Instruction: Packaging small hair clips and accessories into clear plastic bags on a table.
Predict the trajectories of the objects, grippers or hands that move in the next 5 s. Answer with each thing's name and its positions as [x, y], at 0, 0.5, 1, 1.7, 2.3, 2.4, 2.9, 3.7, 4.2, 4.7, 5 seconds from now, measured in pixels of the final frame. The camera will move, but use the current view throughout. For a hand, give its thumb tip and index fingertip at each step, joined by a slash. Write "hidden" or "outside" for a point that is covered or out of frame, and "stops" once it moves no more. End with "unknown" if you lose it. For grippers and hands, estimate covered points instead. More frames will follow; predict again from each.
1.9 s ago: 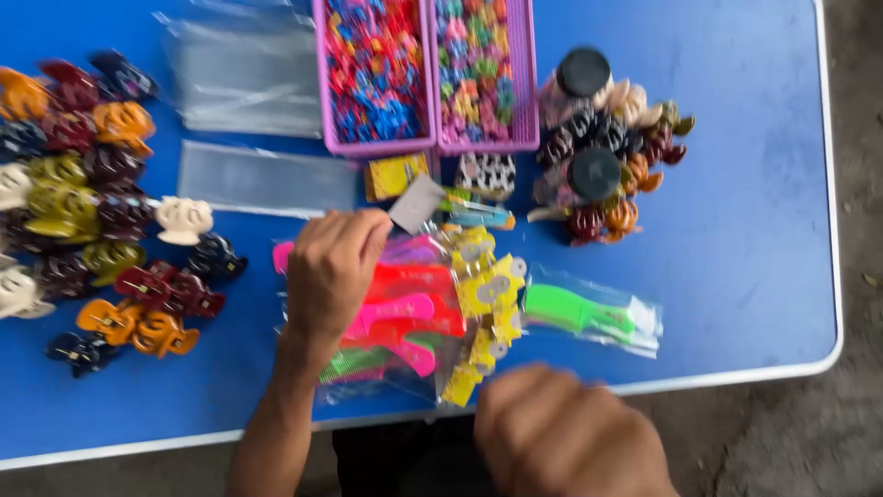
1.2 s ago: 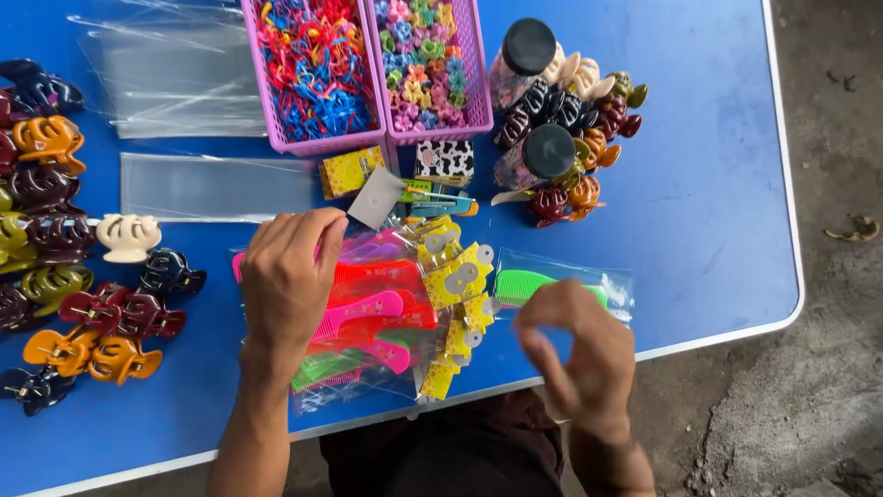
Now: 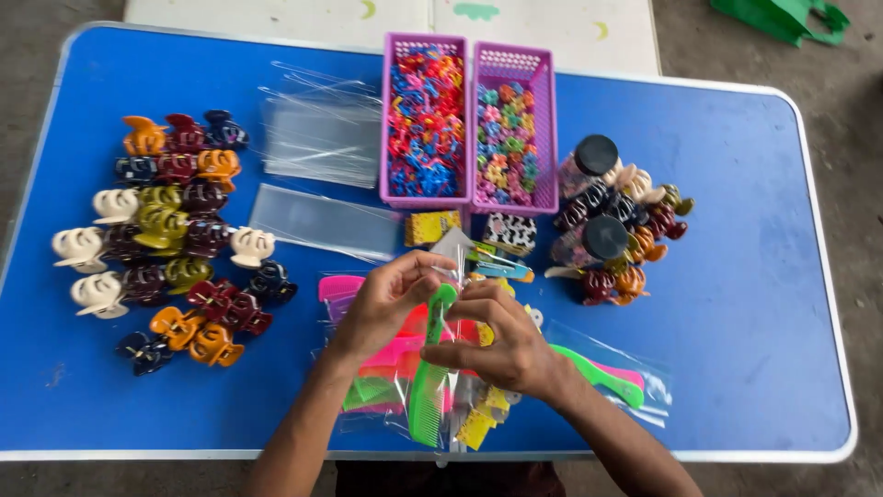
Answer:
green comb in clear plastic bag: [432, 366] [448, 344] [454, 349] [448, 352] [448, 350] [448, 349] [447, 349] [453, 359] stops
right hand: [438, 342]/[421, 355] [471, 285]/[463, 270] [478, 278]/[472, 272] [476, 274]/[471, 268] [481, 271]/[476, 268] [482, 272]/[477, 270] [479, 273]/[473, 269] [473, 285]/[466, 274] [480, 280]/[470, 279] [483, 271]/[469, 268] [476, 283]/[466, 278]

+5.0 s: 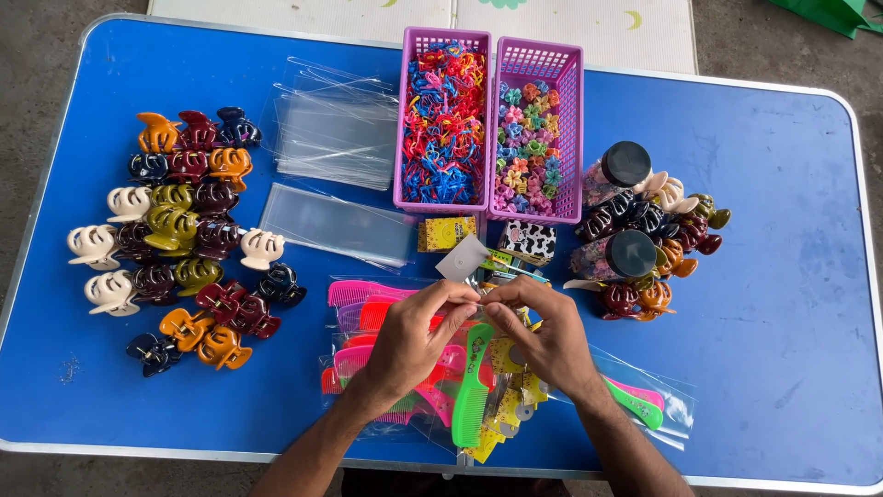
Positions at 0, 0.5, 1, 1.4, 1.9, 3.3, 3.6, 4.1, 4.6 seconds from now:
left hand: [471, 308]/[479, 298] [470, 309]/[474, 304] [472, 312]/[476, 310] [463, 304]/[468, 306] [462, 300]/[467, 304] [461, 299]/[464, 307] [470, 307]/[470, 316] stops

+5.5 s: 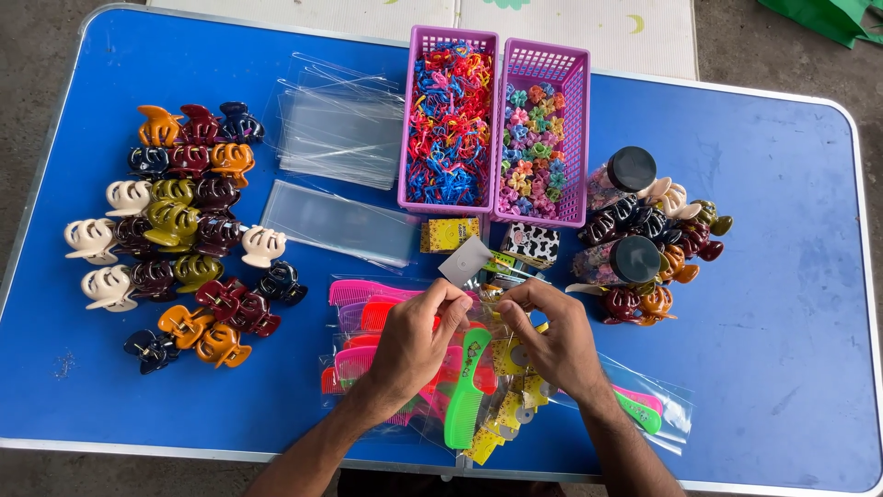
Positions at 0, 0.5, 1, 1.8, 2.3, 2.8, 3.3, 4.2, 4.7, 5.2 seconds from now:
yellow header card with grey back: [466, 261] [466, 261] [466, 261] [466, 261] [464, 262] [462, 266] [519, 262] [538, 276] [512, 296] [495, 316]
left hand: [465, 303]/[466, 314] [464, 300]/[465, 312] [458, 297]/[460, 308] [458, 298]/[463, 302] [442, 287]/[448, 286] [446, 290]/[451, 290] [447, 294]/[453, 294] [450, 294]/[455, 296] [462, 291]/[462, 268] [493, 341]/[492, 327]
right hand: [503, 306]/[493, 305] [505, 299]/[496, 305] [512, 294]/[505, 301] [514, 296]/[506, 301] [485, 258]/[473, 256] [461, 264]/[460, 254] [525, 270]/[516, 244] [543, 277]/[534, 299] [514, 290]/[509, 269] [508, 311]/[510, 300]

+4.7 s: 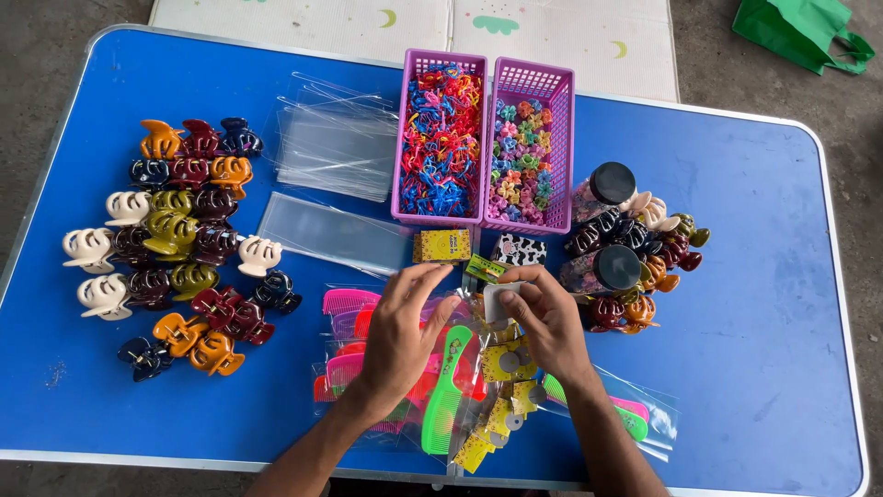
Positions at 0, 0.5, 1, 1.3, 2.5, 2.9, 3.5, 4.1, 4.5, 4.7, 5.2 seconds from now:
yellow header card with grey back: [501, 302] [484, 320] [474, 314] [473, 315] [475, 311] [474, 313] [477, 317] [523, 280] [523, 270] stops
left hand: [453, 297]/[453, 274] [483, 344]/[482, 332] [469, 329]/[480, 318] [467, 330]/[477, 313] [470, 333]/[470, 313] [476, 338]/[475, 313] [468, 330]/[471, 323] [429, 288]/[430, 278] [446, 303]/[451, 288] [448, 307]/[455, 292] [453, 310]/[461, 304]
right hand: [502, 295]/[497, 276] [497, 315]/[499, 305] [487, 316]/[477, 308] [494, 321]/[479, 314] [491, 316]/[480, 307] [487, 317]/[480, 309] [481, 324]/[480, 318] [534, 282]/[531, 271] [520, 280]/[525, 264] [489, 299]/[480, 289] [487, 299]/[476, 303]

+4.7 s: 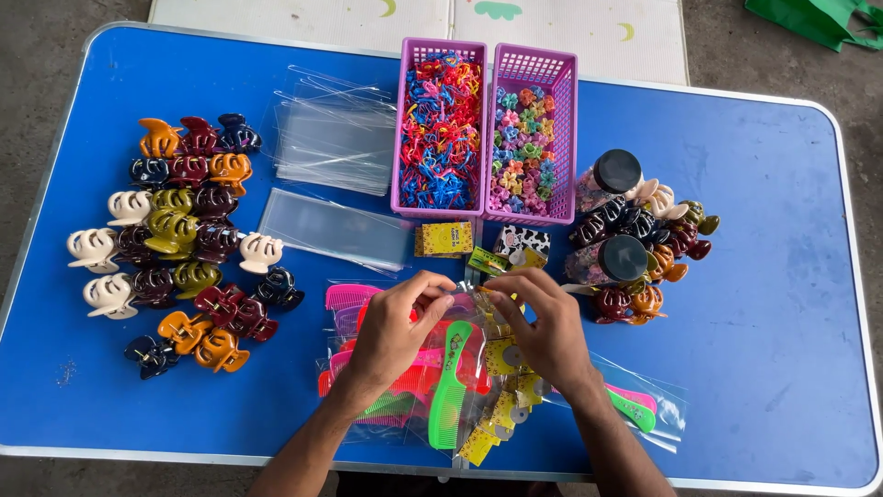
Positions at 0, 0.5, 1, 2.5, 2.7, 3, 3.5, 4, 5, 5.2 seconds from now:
left hand: [449, 301]/[456, 286] [454, 305]/[463, 299] [457, 305]/[465, 301] [466, 310]/[467, 318] [460, 307]/[462, 317] [457, 305]/[461, 315] [460, 310]/[462, 314] [454, 304]/[458, 313] [470, 318]/[472, 325] [468, 315]/[470, 326]
right hand: [491, 293]/[482, 283] [488, 293]/[478, 298] [487, 304]/[480, 303] [477, 315]/[469, 311] [482, 312]/[475, 311] [484, 312]/[475, 313] [483, 315]/[479, 314] [493, 311]/[490, 313] [484, 320]/[477, 317] [509, 289]/[501, 286]

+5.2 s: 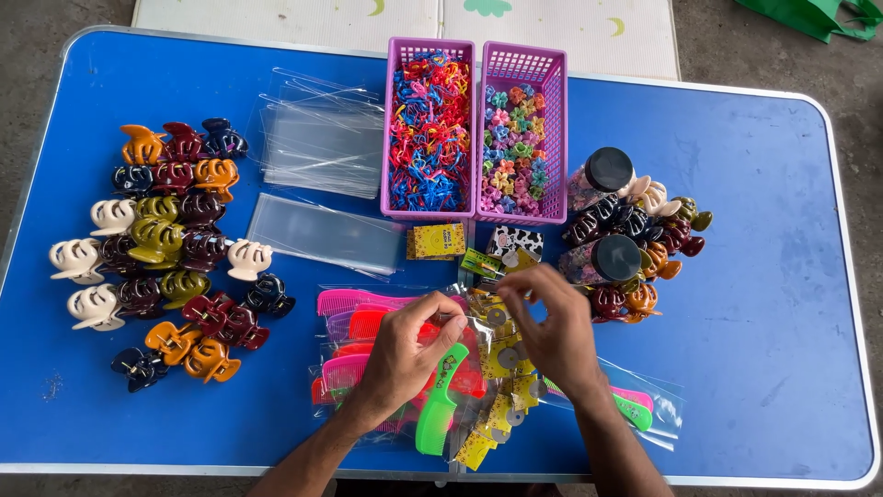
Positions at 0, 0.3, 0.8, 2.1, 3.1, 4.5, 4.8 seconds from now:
yellow header card with grey back: [520, 260] [512, 261] [502, 283] [496, 310] stops
right hand: [502, 290]/[494, 287] [514, 275]/[511, 256] [514, 284]/[511, 277] [486, 320]/[481, 306] [478, 326]/[474, 309] [481, 330]/[479, 315] [481, 328]/[480, 316]

